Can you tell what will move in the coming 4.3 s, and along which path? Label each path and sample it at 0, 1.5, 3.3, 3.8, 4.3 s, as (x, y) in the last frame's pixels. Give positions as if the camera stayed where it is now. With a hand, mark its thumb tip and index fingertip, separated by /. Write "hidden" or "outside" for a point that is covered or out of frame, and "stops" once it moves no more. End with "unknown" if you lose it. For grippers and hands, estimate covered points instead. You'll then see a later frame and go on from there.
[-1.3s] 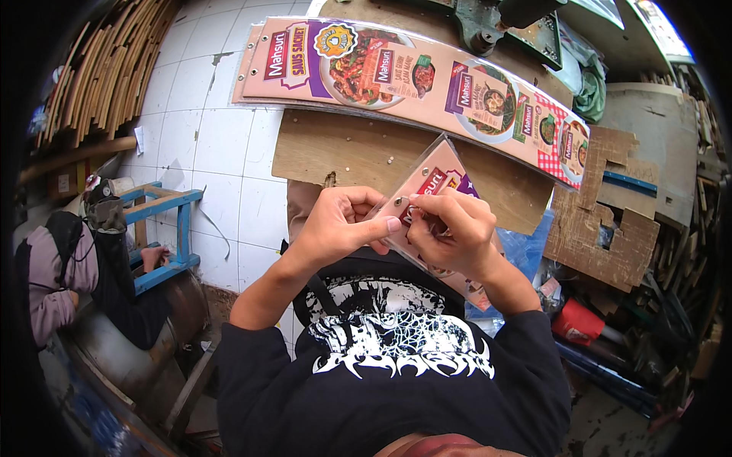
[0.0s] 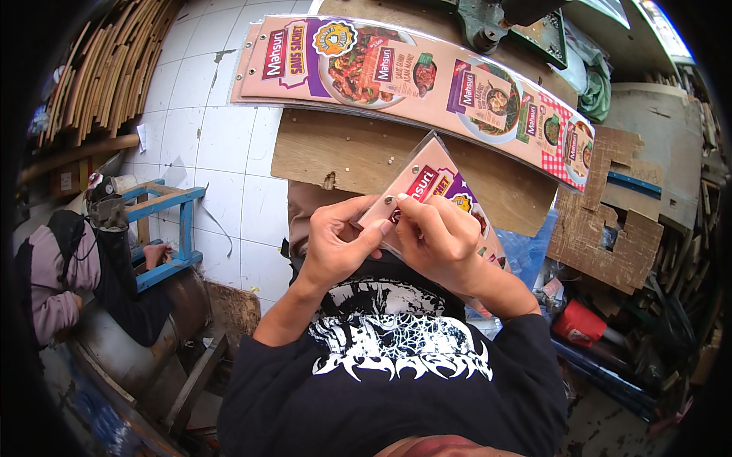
single pink Mahsuri display strip: (469, 228) (458, 227) (456, 229) (453, 231) (463, 213)
small metal pick tool with ring: (396, 206) (403, 211) (421, 209) (402, 206) (390, 316)
left hand: (385, 224)/(390, 197) (387, 219)/(392, 219) (373, 202)/(382, 213) (382, 211)/(386, 201) (337, 194)/(356, 191)
right hand: (407, 215)/(404, 198) (414, 216)/(412, 204) (420, 206)/(421, 195) (411, 211)/(411, 202) (394, 303)/(391, 296)

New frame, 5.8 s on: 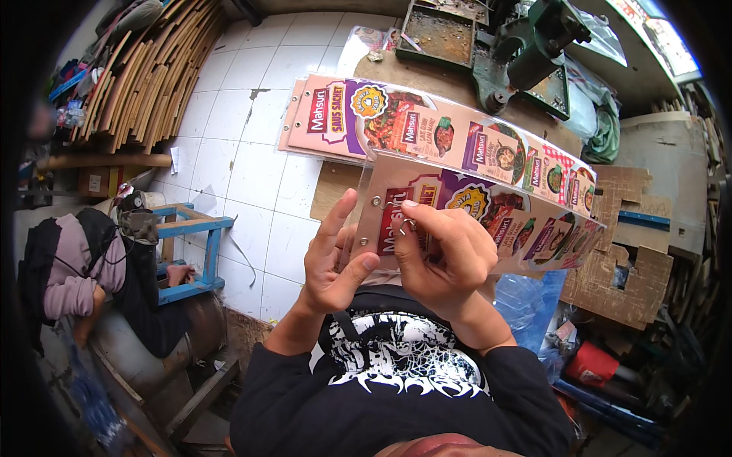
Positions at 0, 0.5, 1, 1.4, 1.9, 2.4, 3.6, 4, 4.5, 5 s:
single pink Mahsuri display strip: (492, 224) (495, 227) (493, 227) (495, 229) (494, 229) (494, 231) (495, 237) stops
small metal pick tool with ring: (404, 222) (410, 222) (405, 216) (407, 216) (407, 215) (404, 214) (416, 213) stops
left hand: (371, 258)/(341, 188) (378, 262)/(354, 198) (378, 259)/(356, 197) (382, 260)/(365, 195) (380, 262)/(365, 196) (382, 264)/(367, 198) (387, 265)/(378, 201) (385, 265)/(376, 201) (386, 266)/(378, 203) (388, 265)/(382, 203)
right hand: (401, 223)/(410, 207) (410, 224)/(416, 209) (407, 221)/(414, 208) (414, 218)/(416, 205) (411, 222)/(416, 207) (410, 223)/(413, 205) (423, 222)/(423, 204) stops

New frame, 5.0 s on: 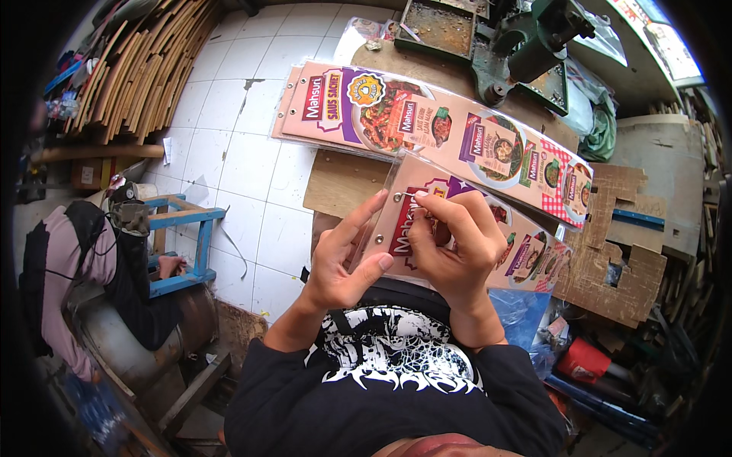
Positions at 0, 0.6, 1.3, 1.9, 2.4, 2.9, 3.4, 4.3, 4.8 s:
left hand: (383, 255)/(377, 192) (385, 258)/(384, 192) (388, 259)/(393, 196) (386, 263)/(393, 198) (389, 265)/(395, 198) (394, 268)/(394, 193) stops

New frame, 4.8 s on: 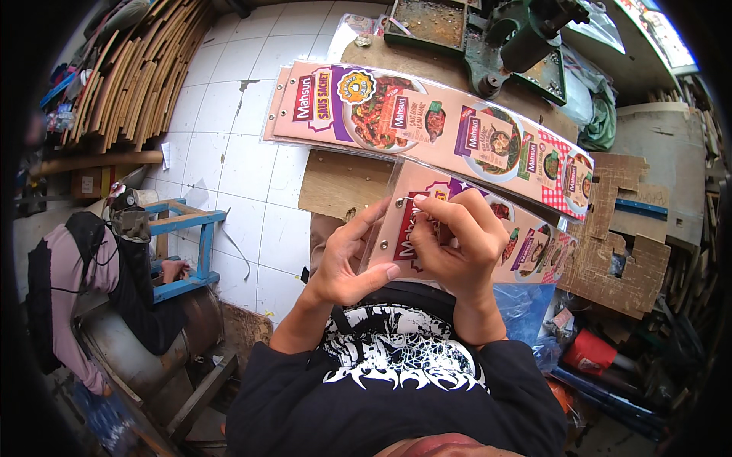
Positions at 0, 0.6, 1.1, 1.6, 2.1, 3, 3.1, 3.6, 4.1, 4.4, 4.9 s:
single pink Mahsuri display strip: (498, 230) (497, 231) (472, 217) (451, 151) (454, 128) (456, 135) (454, 136) (443, 131) (443, 137) (456, 141) hidden
stack of pink Mahsuri display strips: (444, 127) (444, 127) (444, 127) (444, 127) (444, 127) (455, 141) (453, 142) (441, 137) (442, 139) (458, 130) (460, 127)
small metal pick tool with ring: (416, 208) (413, 205) (453, 244) (485, 252) (517, 189) hidden hidden hidden hidden hidden hidden
left hand: (393, 270)/(391, 195) (391, 266)/(388, 195) (341, 217)/(351, 182) (272, 147)/(283, 120) (284, 113)/(279, 94) (318, 99)/(279, 67) (317, 96)/(278, 69) (306, 95)/(298, 85) (300, 103)/(297, 81) (293, 114)/(281, 73) (288, 123)/(254, 80)
right hand: (426, 219)/(424, 201) (421, 215)/(418, 195) (445, 240)/(455, 225) (473, 251)/(498, 240) (511, 199)/(525, 181) (578, 133)/(594, 121) (596, 165)/(611, 161) (590, 165)/(577, 165) (588, 167)/(582, 163) (608, 191)/(614, 175) (612, 208)/(631, 193)

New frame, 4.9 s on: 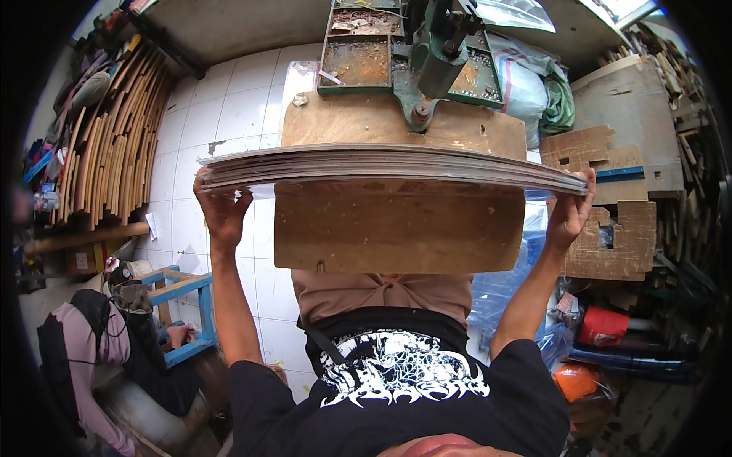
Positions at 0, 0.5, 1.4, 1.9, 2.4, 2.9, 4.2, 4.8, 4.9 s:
stack of pink Mahsuri display strips: (395, 167) (387, 160) (381, 179) (383, 180) (377, 173) (379, 180) (402, 182) (390, 190) (388, 189)
left hand: (248, 196)/(210, 164) (189, 184)/(210, 147) (215, 172)/(210, 151) (217, 172)/(213, 150) (175, 191)/(203, 148) (206, 177)/(212, 138) (202, 174)/(222, 179) (205, 184)/(224, 184) (205, 183)/(225, 183)
right hand: (572, 194)/(590, 172) (599, 179)/(582, 160) (587, 183)/(575, 167) (586, 181)/(575, 164) (599, 185)/(577, 161) (596, 178)/(582, 156) (584, 179)/(576, 171) (585, 188)/(579, 177) (586, 188)/(580, 178)

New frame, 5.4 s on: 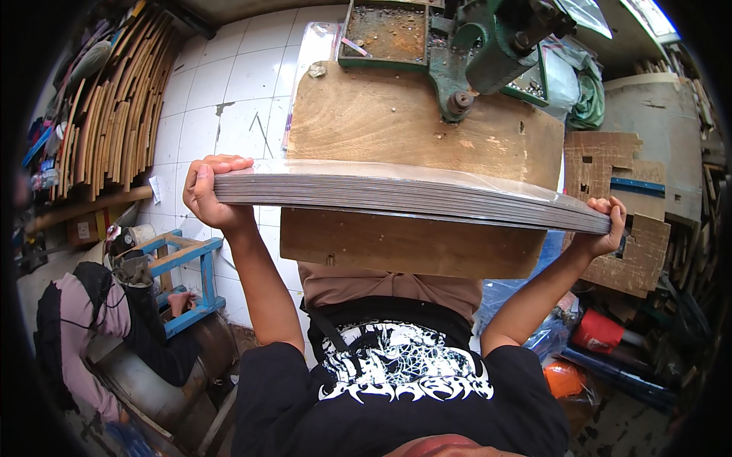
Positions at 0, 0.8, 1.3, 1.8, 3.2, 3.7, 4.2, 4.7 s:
stack of pink Mahsuri display strips: (419, 193) (417, 192) (415, 190) (415, 191) (441, 195) (470, 201) stops
right hand: (617, 210)/(612, 198) (616, 210)/(613, 198) (617, 212)/(613, 197) (617, 212)/(614, 197) (615, 208)/(608, 194) (630, 259)/(622, 224) (636, 251)/(617, 219) (637, 243)/(618, 217)

